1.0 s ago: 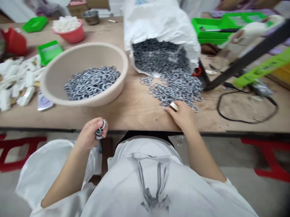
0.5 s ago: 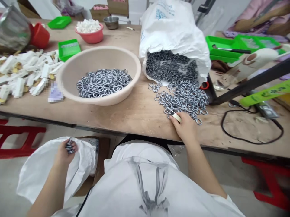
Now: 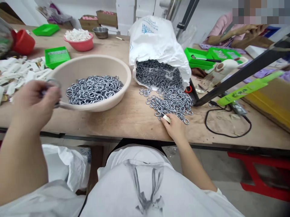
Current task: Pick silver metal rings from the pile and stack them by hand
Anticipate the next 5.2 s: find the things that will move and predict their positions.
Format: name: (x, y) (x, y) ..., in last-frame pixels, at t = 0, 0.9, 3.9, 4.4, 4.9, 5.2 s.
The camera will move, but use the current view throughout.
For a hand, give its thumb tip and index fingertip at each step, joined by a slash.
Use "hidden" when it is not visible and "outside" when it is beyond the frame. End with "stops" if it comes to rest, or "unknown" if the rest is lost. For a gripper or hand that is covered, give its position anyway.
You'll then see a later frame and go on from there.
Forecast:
small knife with cream handle: (166, 119) (164, 116) hidden hidden hidden (179, 101)
loose pile of silver rings: (171, 103) (171, 103) (156, 97) (158, 98) (160, 100) (161, 100)
left hand: (67, 90)/(64, 90) (95, 98)/(93, 97) (151, 79)/(147, 77) (149, 86)/(150, 80) (142, 93)/(131, 86) (146, 94)/(138, 90)
right hand: (162, 118)/(164, 117) (160, 116)/(163, 115) (155, 79)/(156, 77) (169, 89)/(165, 82) (179, 98)/(180, 92) (178, 100)/(177, 95)

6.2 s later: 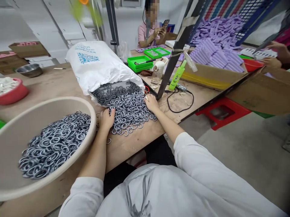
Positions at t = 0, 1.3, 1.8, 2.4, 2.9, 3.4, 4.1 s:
small knife with cream handle: hidden (144, 124) (132, 134) (136, 131) (133, 138) (133, 140) (135, 133)
handful of silver rings: hidden hidden (126, 137) (132, 139) (130, 137) (114, 144) (128, 136)
left hand: (113, 110)/(112, 111) (117, 142)/(116, 140) (123, 138)/(125, 141) (131, 134)/(133, 140) (130, 135)/(132, 143) (114, 141)/(114, 138) (130, 136)/(131, 140)
right hand: (144, 98)/(144, 95) (144, 125)/(138, 121) (127, 139)/(128, 139) (130, 133)/(128, 136) (132, 139)/(140, 141) (134, 141)/(133, 140) (130, 140)/(126, 136)

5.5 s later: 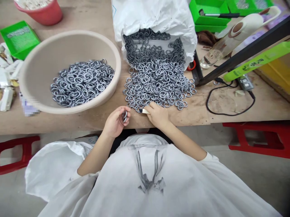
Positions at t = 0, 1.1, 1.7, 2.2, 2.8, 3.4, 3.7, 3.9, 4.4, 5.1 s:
small knife with cream handle: (145, 111) (151, 104) (154, 105) (157, 105) (152, 108) (148, 110) (148, 114) (154, 107) (148, 110) (156, 110)
handful of silver rings: (124, 116) (138, 112) (142, 112) (145, 115) (142, 120) (132, 116) (138, 117) (143, 117) (144, 120) (135, 120)
left hand: (128, 108)/(129, 110) (144, 111)/(144, 109) (151, 111)/(149, 112) (147, 110)/(144, 119) (143, 112)/(140, 123) (140, 114)/(139, 115) (144, 112)/(141, 120) (146, 113)/(142, 122) (145, 116)/(141, 124) (140, 112)/(141, 114)
right hand: (146, 111)/(145, 110) (150, 105)/(149, 104) (148, 107)/(146, 105) (151, 107)/(149, 112) (149, 105)/(151, 112) (144, 112)/(144, 115) (140, 115)/(142, 112) (147, 109)/(146, 114) (146, 113)/(151, 120) (149, 111)/(151, 116)

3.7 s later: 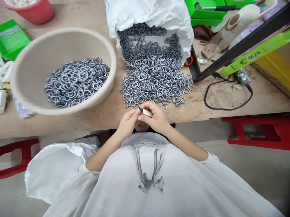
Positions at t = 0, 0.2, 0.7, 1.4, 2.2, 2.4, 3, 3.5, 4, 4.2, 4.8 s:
small knife with cream handle: (145, 112) (151, 104) (146, 108) (154, 107) (146, 116) (145, 117) (153, 105) (149, 113) (149, 110) (146, 113) (148, 106)
handful of silver rings: (136, 115) (141, 115) (142, 118) (132, 118) (139, 116) (140, 116) (130, 118) (139, 112) (139, 117) stops
left hand: (142, 110)/(139, 118) (143, 111)/(140, 120) (143, 113)/(139, 122) (137, 110)/(139, 112) (143, 111)/(139, 119) (143, 112)/(139, 120) (135, 109)/(137, 113) (139, 108)/(140, 113) (140, 111)/(142, 116) (139, 111)/(138, 116) (140, 113)/(138, 118)
right hand: (138, 113)/(139, 110) (144, 107)/(144, 112) (143, 111)/(149, 117) (147, 109)/(149, 114) (142, 117)/(147, 120) (140, 119)/(149, 123) (148, 106)/(149, 107) (140, 116)/(141, 115) (144, 113)/(142, 112) (146, 113)/(144, 116) (145, 108)/(143, 108)

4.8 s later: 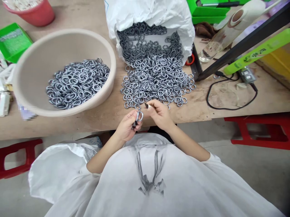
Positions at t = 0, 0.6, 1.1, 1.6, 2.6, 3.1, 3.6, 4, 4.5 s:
small knife with cream handle: (148, 107) (144, 114) (145, 117) (145, 115) (151, 109) (142, 115) (143, 115) (166, 105) (155, 109)
left hand: (140, 114)/(139, 119) (136, 107)/(137, 111) (140, 113)/(138, 119) (143, 116)/(141, 123) (143, 112)/(141, 118) (142, 109)/(139, 118) (142, 109)/(139, 117) (142, 112)/(141, 118) (144, 111)/(141, 113)
right hand: (145, 109)/(144, 109) (136, 120)/(136, 109) (139, 119)/(146, 120) (143, 113)/(152, 120) (141, 112)/(142, 112) (141, 117)/(145, 120) (139, 119)/(144, 121) (159, 105)/(164, 108) (148, 110)/(149, 114)

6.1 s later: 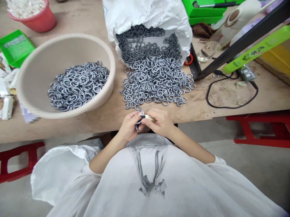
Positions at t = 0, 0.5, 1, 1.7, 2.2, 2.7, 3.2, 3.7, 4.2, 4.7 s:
small knife with cream handle: (145, 117) (146, 120) (142, 108) (151, 107) (149, 105) (144, 116) (151, 109) (150, 111) (145, 119) (144, 120)
handful of silver rings: hidden hidden hidden (140, 108) (141, 113) (140, 112) (140, 114) (137, 115) (141, 116) (140, 117)
right hand: (142, 120)/(146, 122) (142, 122)/(151, 126) (138, 112)/(140, 109) (144, 107)/(143, 110) (144, 108)/(142, 110) (140, 120)/(144, 121) (145, 111)/(144, 109) (141, 116)/(141, 110) (141, 122)/(147, 123) (143, 118)/(152, 124)

